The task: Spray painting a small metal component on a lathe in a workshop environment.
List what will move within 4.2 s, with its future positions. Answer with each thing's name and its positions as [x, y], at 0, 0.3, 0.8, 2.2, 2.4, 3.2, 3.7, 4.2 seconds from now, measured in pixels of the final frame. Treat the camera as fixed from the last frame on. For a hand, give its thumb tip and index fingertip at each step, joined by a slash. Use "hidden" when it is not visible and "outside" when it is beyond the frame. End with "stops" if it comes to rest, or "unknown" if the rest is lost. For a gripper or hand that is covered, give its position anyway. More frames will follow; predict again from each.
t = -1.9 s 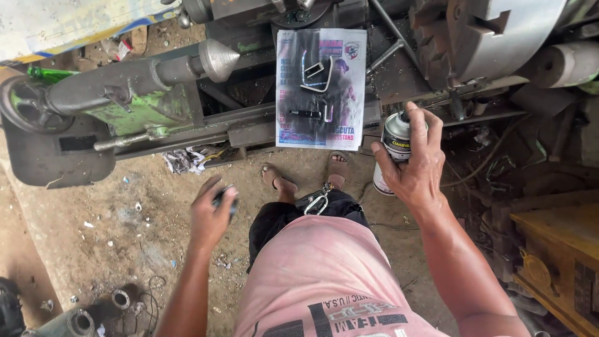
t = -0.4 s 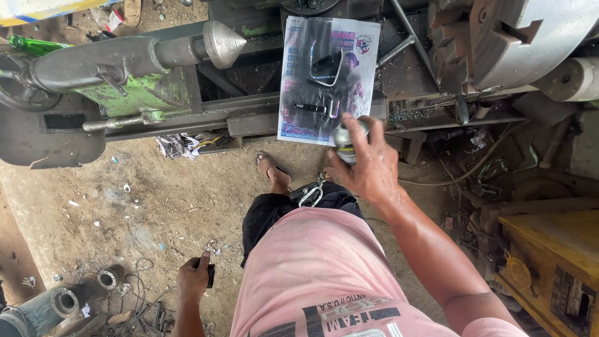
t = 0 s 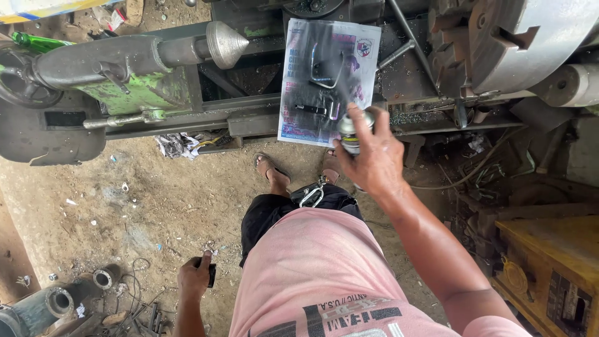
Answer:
white spray paint can: [353, 137] [333, 142] [369, 150] [370, 145] [368, 133] [234, 136] [239, 135] [235, 95]
black spray can cap: [209, 274] [210, 272] [213, 273] [208, 264] [194, 248] [131, 199] stops
left hand: [208, 252]/[209, 266] [209, 250]/[210, 262] [213, 252]/[215, 264] [211, 243]/[211, 259] [198, 228]/[196, 245] [144, 183]/[140, 196] stops
right hand: [336, 141]/[352, 103] [318, 151]/[327, 113] [351, 142]/[373, 106] [352, 137]/[372, 98] [352, 120]/[377, 82] [232, 126]/[259, 102] [238, 120]/[269, 99] [236, 76]/[267, 55]

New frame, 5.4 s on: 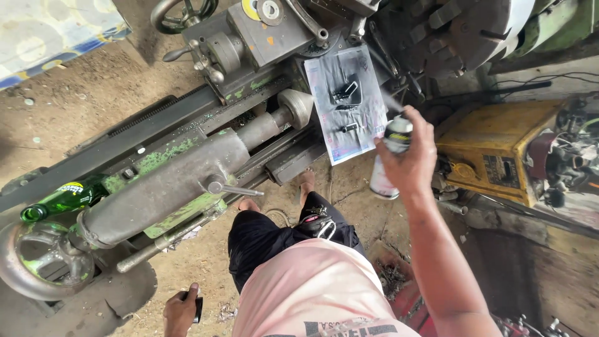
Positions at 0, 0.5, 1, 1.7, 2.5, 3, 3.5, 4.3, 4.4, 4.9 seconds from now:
white spray paint can: [391, 157] [449, 111] [457, 86] [462, 48] [450, 105] [448, 111] [414, 188] [393, 218] [409, 210] [457, 154]
black spray can cap: [197, 308] [262, 308] [345, 323] [374, 303] [358, 315] [351, 320] [326, 330] outside outside [291, 322]
left hand: [196, 282]/[196, 305] [252, 289]/[259, 307] [332, 304]/[341, 321] [360, 290]/[371, 302] [343, 302]/[355, 313] [338, 304]/[348, 316] [315, 310]/[321, 324] [275, 335]/outside [274, 332]/outside [281, 305]/[289, 321]
right hand: [380, 141]/[407, 109] [434, 105]/[443, 67] [442, 86]/[439, 51] [444, 60]/[418, 22] [432, 105]/[440, 71] [435, 113]/[443, 79] [403, 202]/[409, 175] [383, 226]/[391, 198] [396, 218]/[408, 190] [439, 160]/[429, 119]

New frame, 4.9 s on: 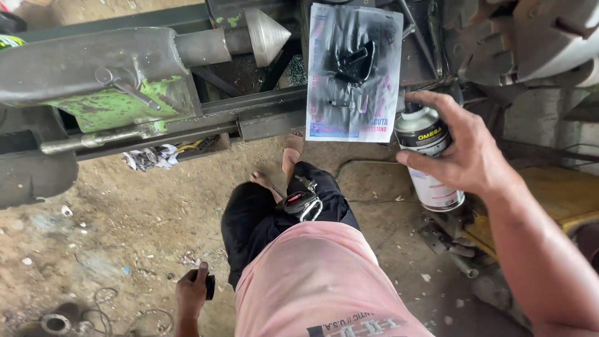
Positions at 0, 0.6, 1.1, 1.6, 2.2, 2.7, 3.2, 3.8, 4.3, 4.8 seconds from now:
white spray paint can: [428, 157] [371, 97] [322, 72] [264, 113] [267, 128] [265, 131] [301, 92] [346, 105] [332, 158] [375, 173]
black spray can cap: [208, 286] [176, 259] [136, 266] [137, 257] [143, 255] [149, 258] [144, 252] [137, 244] [122, 239] [119, 244]
left hand: [205, 264]/[207, 284] [183, 237]/[178, 258] [148, 241]/[141, 263] [150, 233]/[143, 255] [154, 232]/[148, 253] [161, 235]/[153, 255] [165, 239]/[156, 257] [146, 221]/[143, 241] [131, 215]/[126, 233] [129, 218]/[121, 238]
right hand: [401, 157]/[409, 97] [337, 100]/[337, 58] [296, 79]/[307, 27] [255, 134]/[253, 98] [253, 140]/[268, 108] [256, 143]/[273, 106] [285, 83]/[311, 49] [328, 90]/[352, 59] [325, 145]/[359, 125] [365, 157]/[404, 132]

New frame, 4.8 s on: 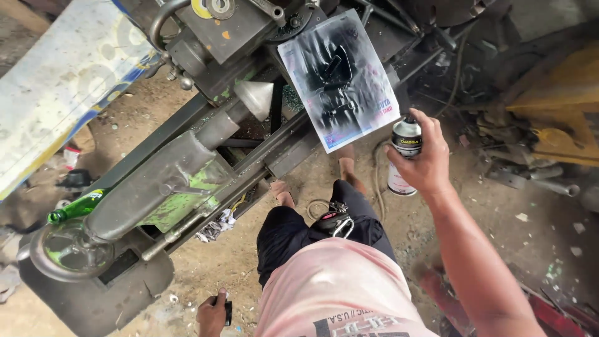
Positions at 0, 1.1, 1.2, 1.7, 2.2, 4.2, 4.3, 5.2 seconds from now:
white spray paint can: [404, 157] [434, 57] [438, 40] [401, 101] [483, 155] [269, 277] [196, 311] outside
black spray can cap: [226, 312] [376, 313] [387, 326] [392, 330] [362, 333] hidden hidden outside
left hand: [224, 287]/[226, 306] [359, 295]/[373, 308] [367, 307]/[384, 320] [373, 313]/[382, 324] [353, 324]/[340, 320] unknown
right hand: [388, 147]/[410, 110] [416, 69]/[412, 27] [417, 51]/[422, 2] [390, 114]/[381, 73] [453, 150]/[498, 115] [260, 253]/[275, 258] [190, 304]/[199, 297] outside

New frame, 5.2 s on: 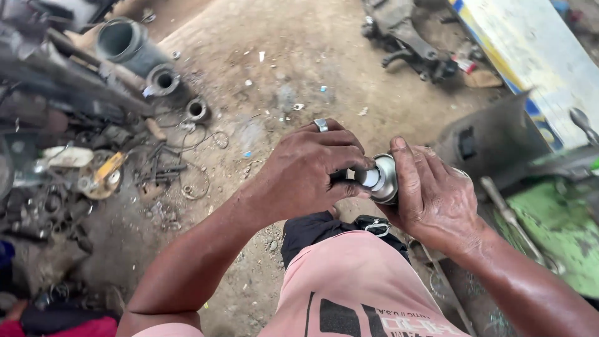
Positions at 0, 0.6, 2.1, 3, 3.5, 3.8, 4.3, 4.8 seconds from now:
white spray paint can: [390, 181] [185, 120] hidden outside outside outside outside outside
black spray can cap: [344, 175] [113, 115] [2, 161] outside outside outside outside outside
left hand: [370, 192]/[367, 169] [122, 119]/[126, 98] outside outside outside outside outside outside
right hand: [370, 192]/[398, 142] [193, 138]/[165, 80] [47, 180]/outside outside outside outside outside outside

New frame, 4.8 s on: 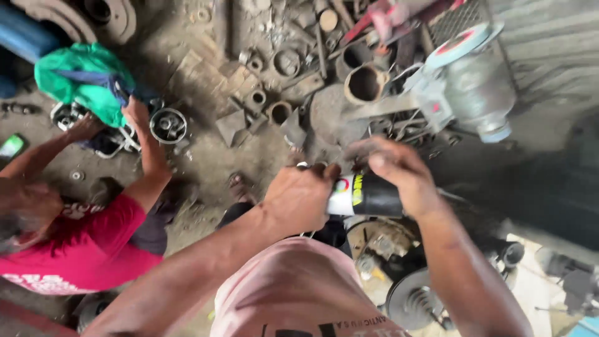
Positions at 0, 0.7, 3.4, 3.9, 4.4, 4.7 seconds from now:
white spray paint can: [340, 195] [445, 76] hidden hidden hidden hidden
black spray can cap: [382, 196] [516, 61] hidden hidden hidden hidden
left hand: [325, 198]/[336, 173] [445, 86]/[448, 47] outside/[314, 336] outside outside outside
right hand: [378, 158]/[354, 146] outside unknown

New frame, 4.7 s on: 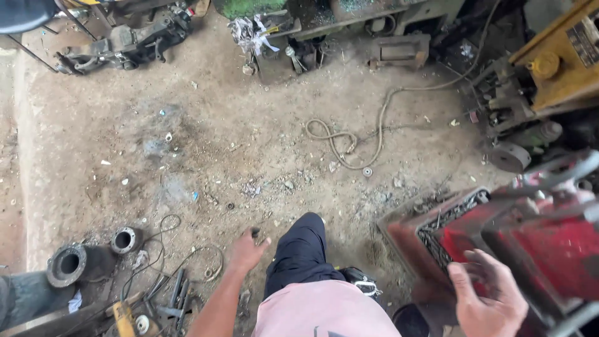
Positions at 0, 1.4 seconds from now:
left hand: [268, 241]/[256, 233] [288, 31]/[264, 38]
right hand: [453, 262]/[473, 251] outside

